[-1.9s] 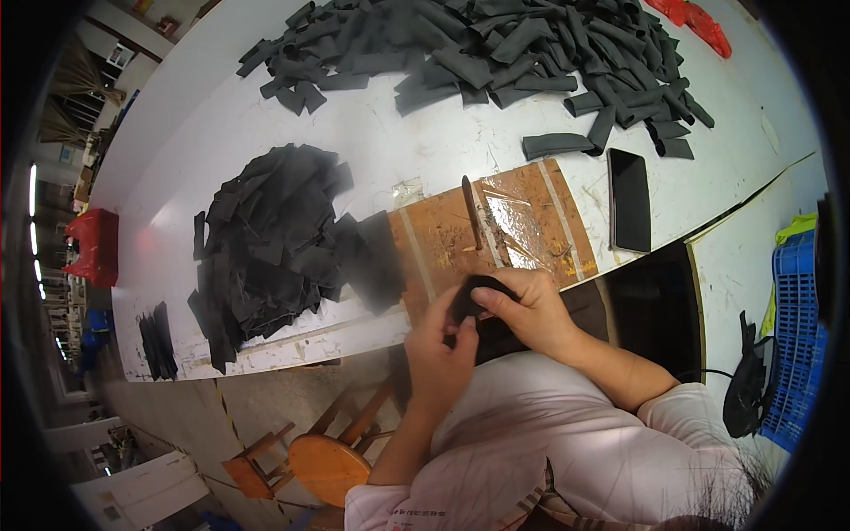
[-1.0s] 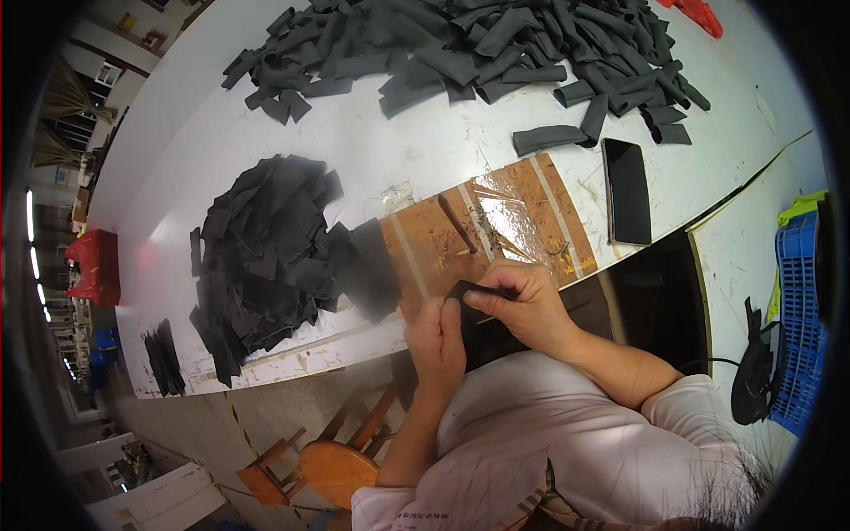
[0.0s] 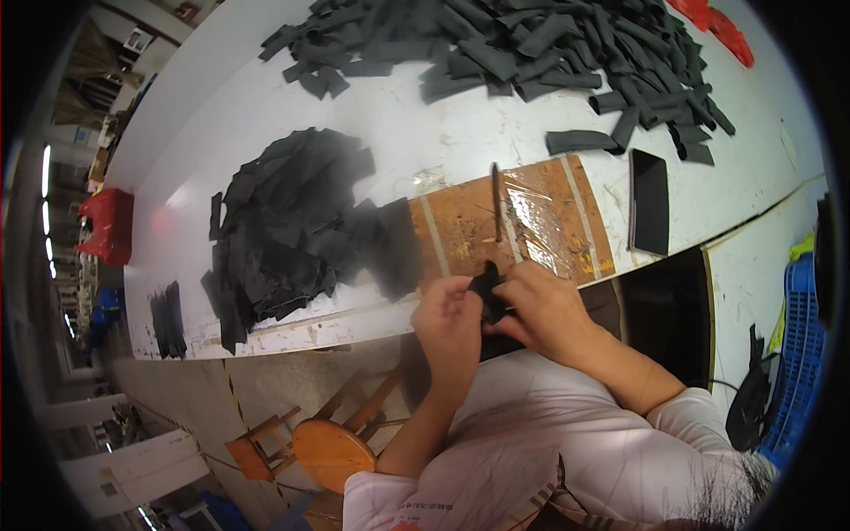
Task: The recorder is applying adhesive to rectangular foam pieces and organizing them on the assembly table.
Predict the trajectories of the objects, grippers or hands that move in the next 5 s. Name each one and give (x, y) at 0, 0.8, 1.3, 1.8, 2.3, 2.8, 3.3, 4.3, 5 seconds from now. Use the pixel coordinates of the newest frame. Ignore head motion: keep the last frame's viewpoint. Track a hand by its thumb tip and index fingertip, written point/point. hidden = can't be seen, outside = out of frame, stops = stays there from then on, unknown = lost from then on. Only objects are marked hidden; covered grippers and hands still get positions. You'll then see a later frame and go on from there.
dark gray fabric sleeve: (489, 292) (475, 270) (440, 257) (453, 264) (470, 273) (491, 350) (497, 278) (510, 204) (458, 195)
left hand: (474, 292)/(472, 284) (462, 282)/(458, 272) (480, 291)/(482, 285) (469, 278)/(461, 275) (461, 294)/(454, 271) (491, 351)/(487, 292) (488, 281)/(478, 269) (493, 214)/(469, 159) (449, 209)/(453, 208)
right hand: (506, 311)/(513, 300) (490, 287)/(491, 272) (494, 298)/(496, 288) (495, 270)/(492, 264) (485, 289)/(483, 288) (494, 315)/(499, 315) (509, 279)/(515, 275) (482, 172)/(497, 194) (489, 236)/(489, 199)

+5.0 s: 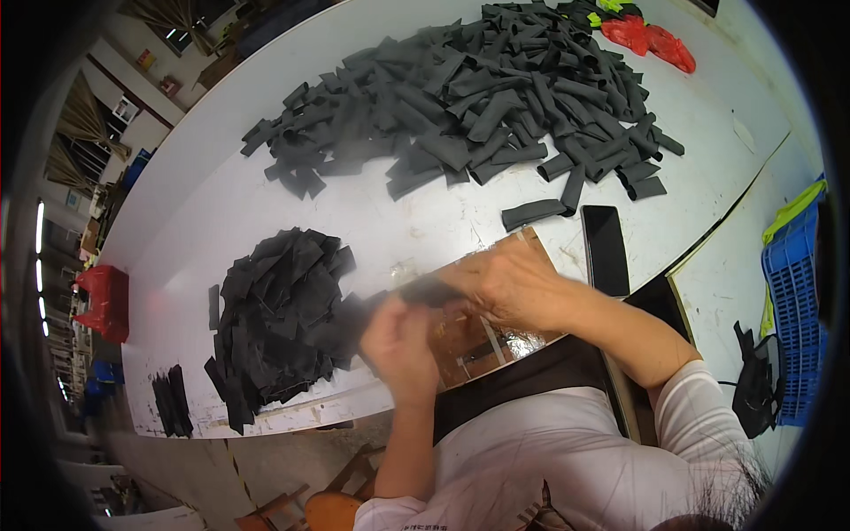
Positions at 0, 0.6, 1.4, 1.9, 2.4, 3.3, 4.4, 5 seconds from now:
dark gray fabric sleeve: (425, 291) (469, 287) (437, 294) hidden hidden hidden hidden hidden
dark gray fabric sleeve: hidden hidden hidden (378, 310) (424, 360) (454, 347) (458, 348) (460, 349)
left hand: (419, 303)/(422, 302) (483, 301)/(481, 289) (391, 300)/(400, 284) (396, 310)/(375, 310) (405, 349)/(412, 343) (427, 362)/(430, 358) (437, 363)/(439, 357) (437, 364)/(442, 360)
right hand: (455, 320)/(452, 289) (474, 305)/(473, 299) (466, 315)/(469, 302) (486, 319)/(488, 324) (434, 368)/(439, 344) (481, 351)/(484, 347) (481, 356)/(484, 353) (482, 358)/(486, 356)

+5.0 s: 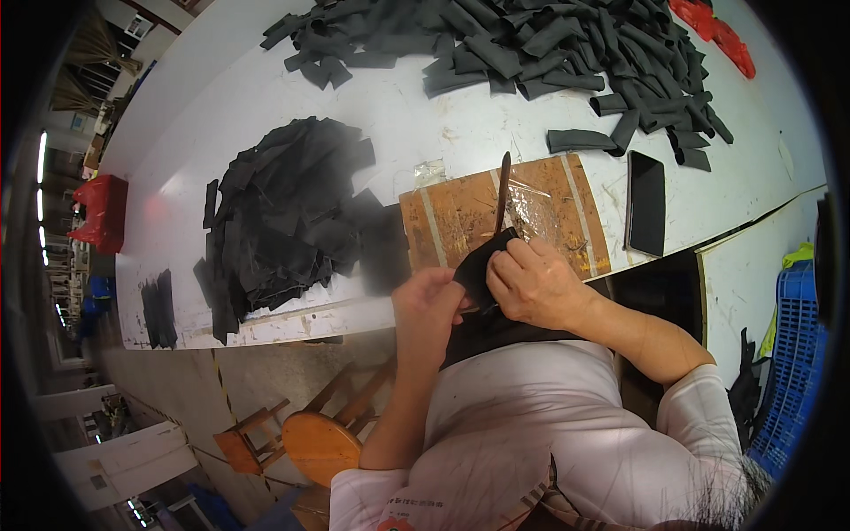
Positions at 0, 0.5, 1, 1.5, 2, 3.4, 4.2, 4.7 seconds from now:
dark gray fabric sleeve: (483, 268) (475, 281) (468, 253) (489, 270) (496, 282) (483, 274) (485, 172) (512, 165)
left hand: (455, 281)/(461, 277) (472, 291)/(470, 288) (469, 275)/(467, 270) (485, 282)/(482, 252) (481, 279)/(475, 246) (455, 289)/(448, 265) (442, 166)/(468, 129) (497, 173)/(501, 148)
right hand: (506, 283)/(511, 281) (485, 296)/(483, 276) (496, 287)/(488, 274) (501, 267)/(501, 267) (506, 261)/(508, 271) (498, 287)/(504, 285) (505, 141)/(514, 173) (528, 142)/(533, 169)

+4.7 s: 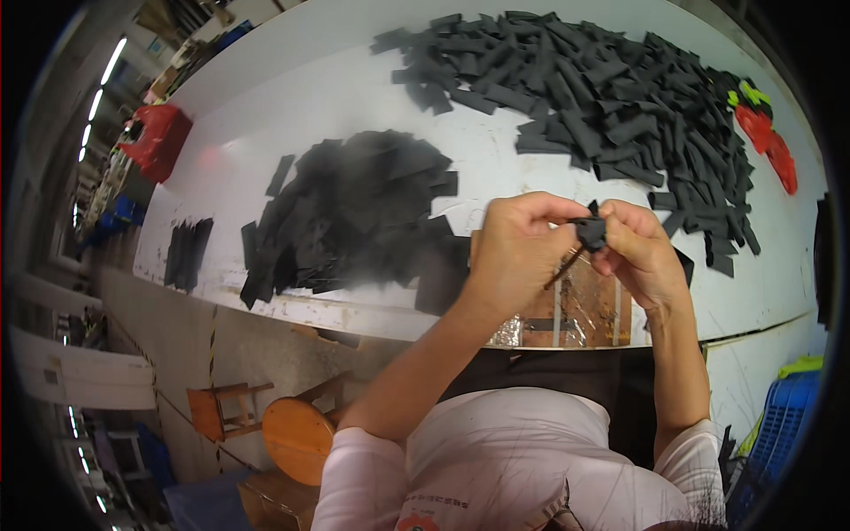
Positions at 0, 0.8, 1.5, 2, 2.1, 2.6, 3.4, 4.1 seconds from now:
dark gray fabric sleeve: (590, 231) (597, 220) (598, 230) (576, 248) (576, 243) (571, 252) stops
left hand: (578, 234)/(584, 215) (577, 213)/(572, 167) (576, 218)/(589, 192) (549, 239)/(561, 214) (548, 236)/(567, 205) (562, 243)/(562, 219) (575, 244)/(566, 233) (569, 247)/(569, 239)
right hand: (607, 217)/(603, 238) (615, 202)/(611, 221) (605, 216)/(601, 234) (585, 238)/(583, 256) (584, 231)/(584, 252) (575, 238)/(574, 255) (585, 263)/(580, 245) (576, 264)/(585, 261)

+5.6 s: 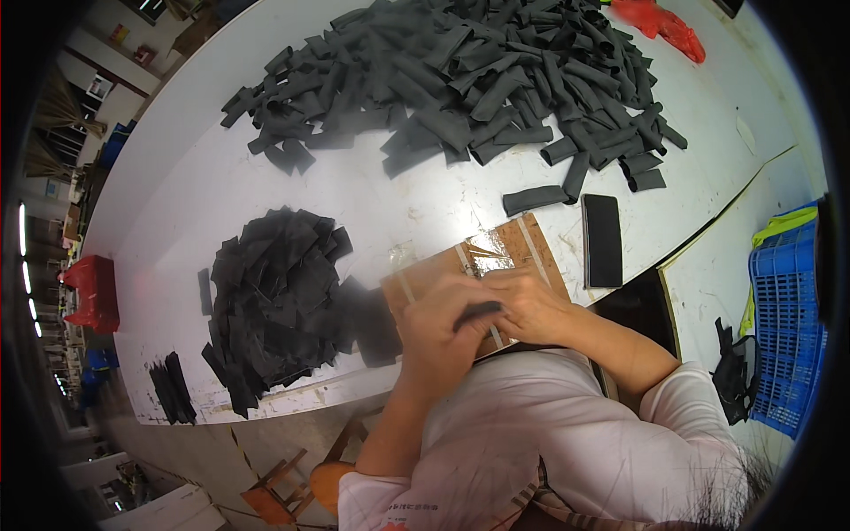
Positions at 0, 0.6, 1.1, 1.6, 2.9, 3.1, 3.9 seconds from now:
dark gray fabric sleeve: (477, 313) (452, 313) (504, 89) hidden hidden hidden hidden
dark gray fabric sleeve: hidden hidden (372, 320) (393, 333) (399, 328) (410, 326) (453, 362)
left hand: (485, 311)/(485, 301) (417, 323)/(426, 313) (374, 342)/(360, 335) (386, 350)/(379, 346) (412, 352)/(407, 354) (403, 345)/(396, 344) (434, 374)/(431, 342)
right hand: (485, 316)/(478, 304) (480, 318)/(486, 309) (494, 160)/(493, 174) (425, 339)/(433, 334) (416, 365)/(416, 350) (424, 336)/(421, 330) (448, 346)/(452, 353)

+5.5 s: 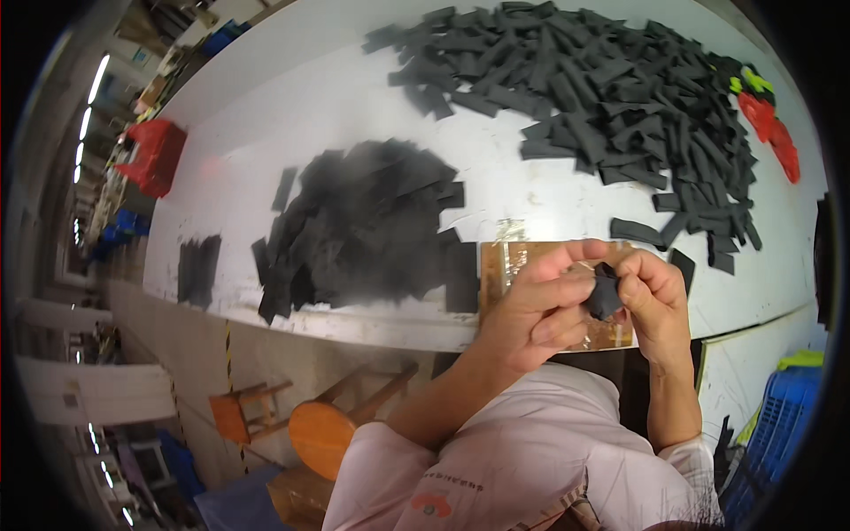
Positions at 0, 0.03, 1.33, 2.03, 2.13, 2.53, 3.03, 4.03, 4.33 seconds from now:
dark gray fabric sleeve: (603, 292) (604, 286) (587, 306) (548, 264) (550, 262) (544, 280) (579, 280) (576, 292) (560, 284)
left hand: (583, 282)/(595, 252) (579, 275)/(592, 247) (569, 303)/(572, 282) (525, 250)/(545, 230) (530, 248)/(550, 228) (527, 266)/(548, 243) (568, 285)/(568, 257) (569, 286)/(573, 271) (519, 279)/(519, 271)
right hand: (621, 276)/(620, 295) (619, 269)/(618, 288) (607, 307)/(609, 305) (569, 254)/(566, 273) (573, 256)/(571, 276) (571, 262)/(573, 280) (582, 266)/(583, 269) (575, 294)/(578, 284) (577, 301)/(579, 292)

